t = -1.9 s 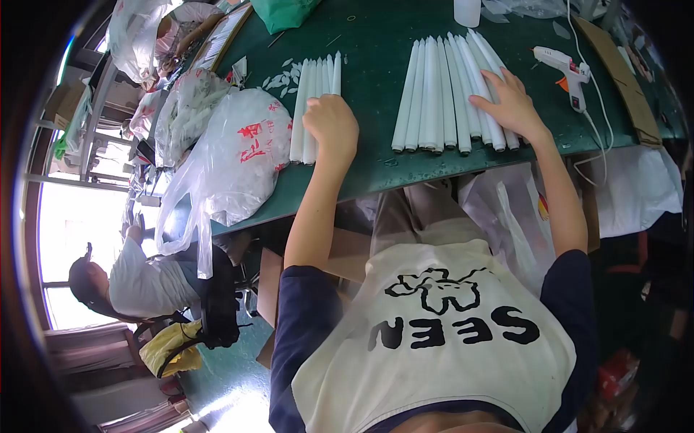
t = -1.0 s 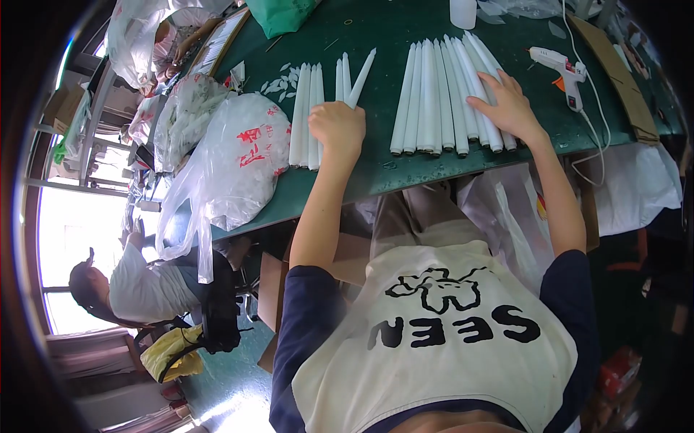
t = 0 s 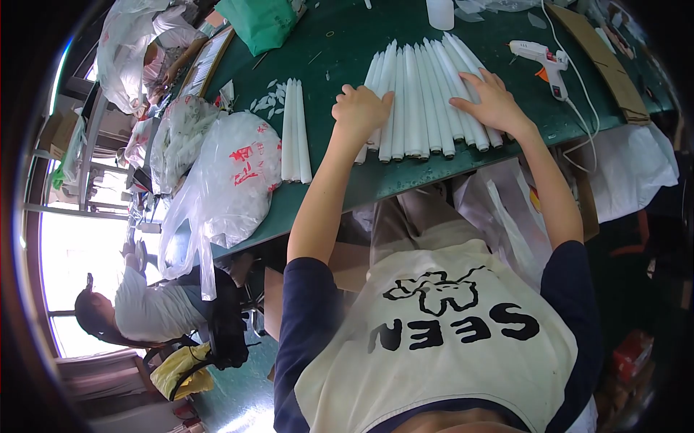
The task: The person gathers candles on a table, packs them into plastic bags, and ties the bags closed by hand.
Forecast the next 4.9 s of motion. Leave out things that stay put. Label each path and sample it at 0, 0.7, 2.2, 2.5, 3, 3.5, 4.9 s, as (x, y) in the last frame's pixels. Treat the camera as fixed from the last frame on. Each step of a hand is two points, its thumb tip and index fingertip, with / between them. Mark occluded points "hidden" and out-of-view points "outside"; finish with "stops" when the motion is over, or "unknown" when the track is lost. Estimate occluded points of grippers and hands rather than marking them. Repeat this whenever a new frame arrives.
white taper candle: hidden hidden (315, 123) (313, 124) (297, 127) (307, 123) (307, 123)
left hand: (396, 96)/(360, 97) (387, 106)/(360, 89) (303, 140)/(287, 137) (313, 128)/(304, 128) (299, 134)/(293, 122) (328, 116)/(315, 122) (416, 90)/(381, 99)
right hand: (455, 103)/(465, 74) (465, 91)/(476, 69) unknown

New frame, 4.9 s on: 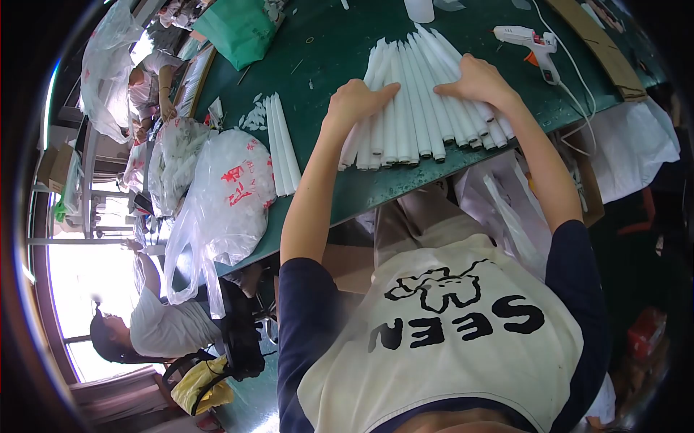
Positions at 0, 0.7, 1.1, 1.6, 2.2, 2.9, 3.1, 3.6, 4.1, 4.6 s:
bundle of white taper candles: (453, 90) (448, 95) (446, 96) (446, 97) (447, 96) (449, 97) (452, 98) (453, 101) (457, 98) (469, 91)
white taper candle: hidden hidden hidden hidden (356, 111) (366, 97) stops
left hand: (400, 92)/(366, 104) (420, 101)/(377, 101) (406, 84)/(364, 77) (401, 90)/(363, 88) (386, 88)/(347, 85) (424, 81)/(390, 87) (440, 88)/(402, 99) (459, 85)/(416, 96) (462, 78)/(428, 103) (487, 87)/(445, 80)
right hand: (438, 93)/(467, 70) (434, 87)/(440, 81) (440, 86)/(439, 79) (441, 88)/(440, 80) (444, 86)/(442, 81) (445, 86)/(444, 81) (447, 86)/(445, 82) (451, 84)/(449, 87) (455, 76)/(447, 86) (466, 72)/(446, 75)

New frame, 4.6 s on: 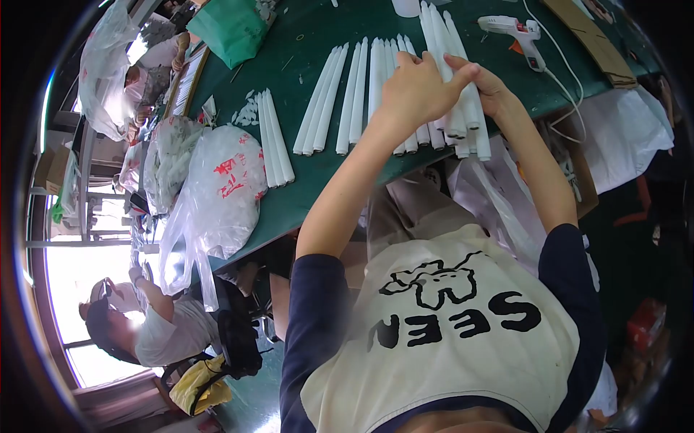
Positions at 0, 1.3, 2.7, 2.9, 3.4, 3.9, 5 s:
bundle of white taper candles: (453, 78) (463, 86) (454, 225) (470, 236) (486, 243) (503, 240) (484, 241)
white taper candle: (313, 101) (335, 95) (321, 95) stops
left hand: (468, 71)/(429, 68) (345, 85)/(322, 83) (470, 242)/(477, 213) (474, 251)/(481, 226) (483, 257)/(490, 235) (500, 253)/(505, 231) (484, 255)/(489, 233)
right hand: (449, 60)/(431, 64) (456, 53)/(438, 62) (441, 269)/(440, 244) (472, 288)/(478, 262) (673, 275)/(659, 279) (588, 258)/(587, 267) (540, 291)/(538, 297)

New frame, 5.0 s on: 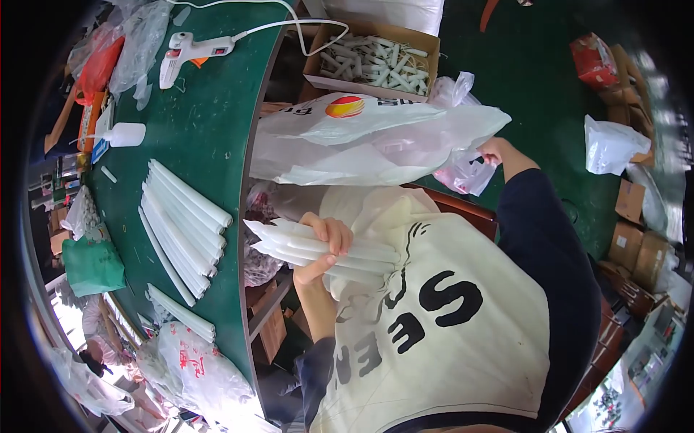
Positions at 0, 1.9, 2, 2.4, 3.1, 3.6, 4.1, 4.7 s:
bundle of white taper candles: (322, 249) hidden (295, 355) (294, 368) (286, 412) (281, 414) (273, 426) (242, 407)
translucent plastic bag with red print: (464, 169) hidden (323, 194) (330, 344) outside (245, 407) outside outside

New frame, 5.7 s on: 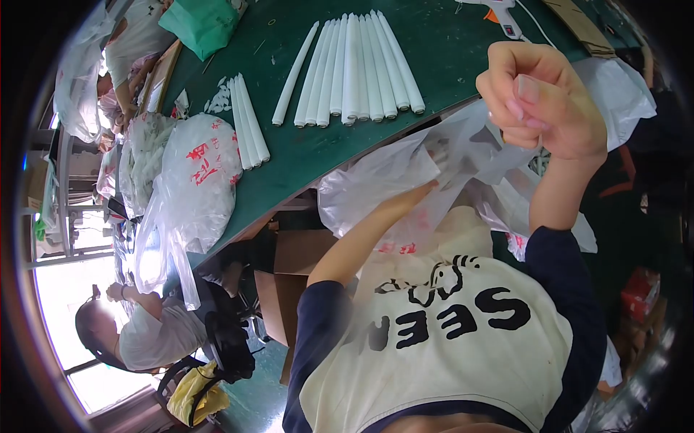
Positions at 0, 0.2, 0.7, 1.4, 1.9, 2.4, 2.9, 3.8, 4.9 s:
bundle of white taper candles: (432, 173) (429, 177) (415, 180) hidden hidden hidden hidden hidden hidden
bundle of white taper candles: (356, 69) (356, 69) (356, 69) (364, 67) (367, 70) (357, 72) (347, 72) (338, 69) (336, 72)
translucent plastic bag with red print: (407, 189) (411, 190) (403, 183) (421, 165) (434, 161) (429, 162) (417, 174) (419, 177) (408, 185)
left hand: (437, 172)/(435, 154) (434, 175)/(432, 157) (375, 64)/(364, 55) (389, 43)/(331, 29) (401, 53)/(345, 27) (389, 57)/(345, 32) (378, 58)/(346, 31) (345, 66)/(322, 50) (351, 64)/(331, 52)
right hand: (522, 84)/(525, 111) (525, 96)/(527, 117) (531, 115)/(535, 129) (534, 112)/(536, 123) (538, 108)/(538, 117) (506, 81)/(504, 90) (510, 90)/(514, 101) (519, 97)/(517, 107) (516, 98)/(519, 105)

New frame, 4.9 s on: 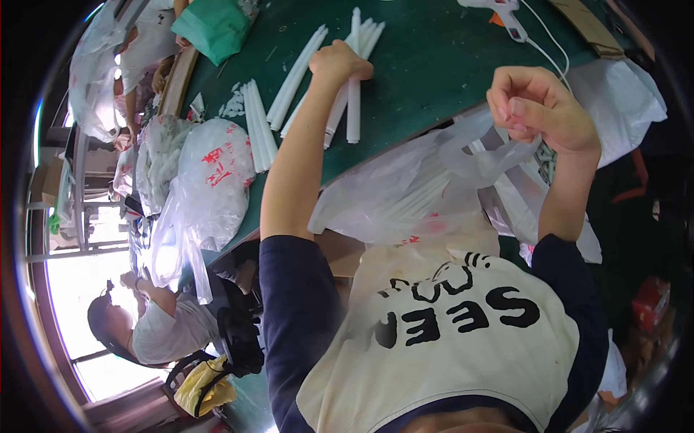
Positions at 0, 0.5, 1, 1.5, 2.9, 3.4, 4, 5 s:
bundle of white taper candles: (345, 79) (342, 73) (345, 74) (296, 60) (377, 162) (377, 149) (413, 177) (425, 182)
translucent plastic bag with red print: (401, 195) (393, 201) (395, 198) (388, 195) (432, 205) (429, 203) (416, 207) (401, 200)
left hand: (359, 72)/(340, 59) (360, 78)/(342, 55) (359, 76)/(341, 55) (306, 36)/(301, 35) (418, 189)/(410, 144) (423, 170)/(405, 132) (400, 200)/(406, 164) (413, 203)/(418, 181)
right hand: (507, 108)/(512, 115) (502, 106)/(508, 116) (508, 107)/(512, 117) (500, 102)/(505, 113) (508, 71)/(513, 93) (524, 84)/(525, 104) (537, 74)/(533, 99) (508, 75)/(509, 98)

